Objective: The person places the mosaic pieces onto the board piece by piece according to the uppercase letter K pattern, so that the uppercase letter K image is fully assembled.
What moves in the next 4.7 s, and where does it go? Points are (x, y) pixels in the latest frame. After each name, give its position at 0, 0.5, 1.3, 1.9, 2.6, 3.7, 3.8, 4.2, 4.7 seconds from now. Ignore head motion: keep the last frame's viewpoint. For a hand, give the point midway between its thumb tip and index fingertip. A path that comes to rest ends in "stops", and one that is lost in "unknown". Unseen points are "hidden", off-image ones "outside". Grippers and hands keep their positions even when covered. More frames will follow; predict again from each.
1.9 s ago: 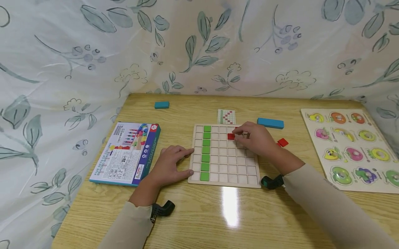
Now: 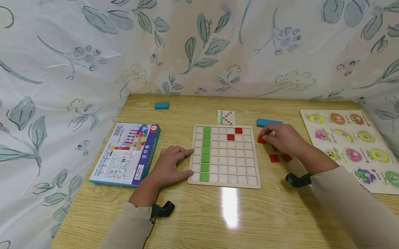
red square tile: (261, 139) (257, 138) (243, 137) (224, 141) stops
right hand: (265, 137) (260, 136) (245, 135) (226, 139) (224, 143) (226, 143) (230, 144) (245, 149) (270, 158)

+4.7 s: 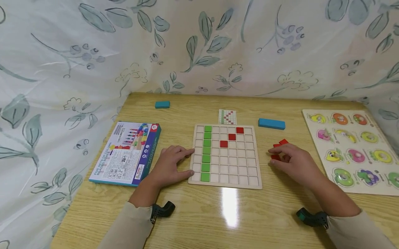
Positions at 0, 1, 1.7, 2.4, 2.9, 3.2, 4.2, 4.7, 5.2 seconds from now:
red square tile: (275, 157) (276, 161) (270, 156) (246, 151) (229, 150) (222, 149) (215, 151) stops
right hand: (271, 158) (280, 163) (275, 154) (250, 150) (232, 149) (225, 148) (216, 151) (215, 153) (220, 152)

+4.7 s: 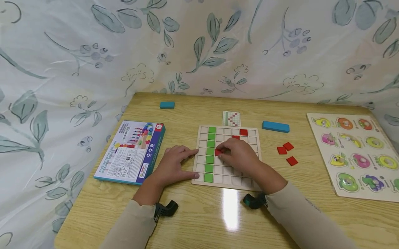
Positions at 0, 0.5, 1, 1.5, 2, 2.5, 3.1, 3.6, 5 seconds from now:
red square tile: (292, 161) (292, 161) (292, 161) (292, 161) (293, 160) (289, 160) (264, 156) (244, 155) (227, 161)
right hand: (219, 154) (223, 153) (248, 155) (280, 156) (293, 159) (289, 160) (264, 157) (243, 157) (227, 163)

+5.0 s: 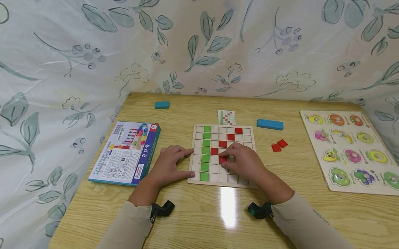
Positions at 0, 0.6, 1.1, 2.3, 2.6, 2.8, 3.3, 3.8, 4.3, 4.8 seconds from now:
red square tile: (276, 147) (276, 147) (276, 147) (276, 149) (276, 150) (276, 151) (267, 155) (257, 161) (247, 165) (236, 169)
right hand: (223, 162) (223, 162) (236, 156) (276, 150) (277, 152) (276, 152) (267, 155) (256, 161) (246, 167) (235, 171)

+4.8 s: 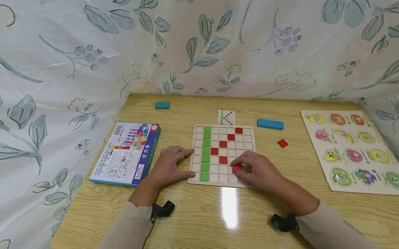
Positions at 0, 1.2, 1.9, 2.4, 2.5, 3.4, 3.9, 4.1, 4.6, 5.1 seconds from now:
red square tile: (282, 143) (282, 143) (282, 143) (282, 143) (283, 142) (281, 144) (270, 153) (257, 165) (245, 178) (243, 179)
right hand: (235, 171) (232, 172) (257, 155) (280, 145) (283, 143) (283, 145) (269, 155) (257, 167) (245, 181) (243, 182)

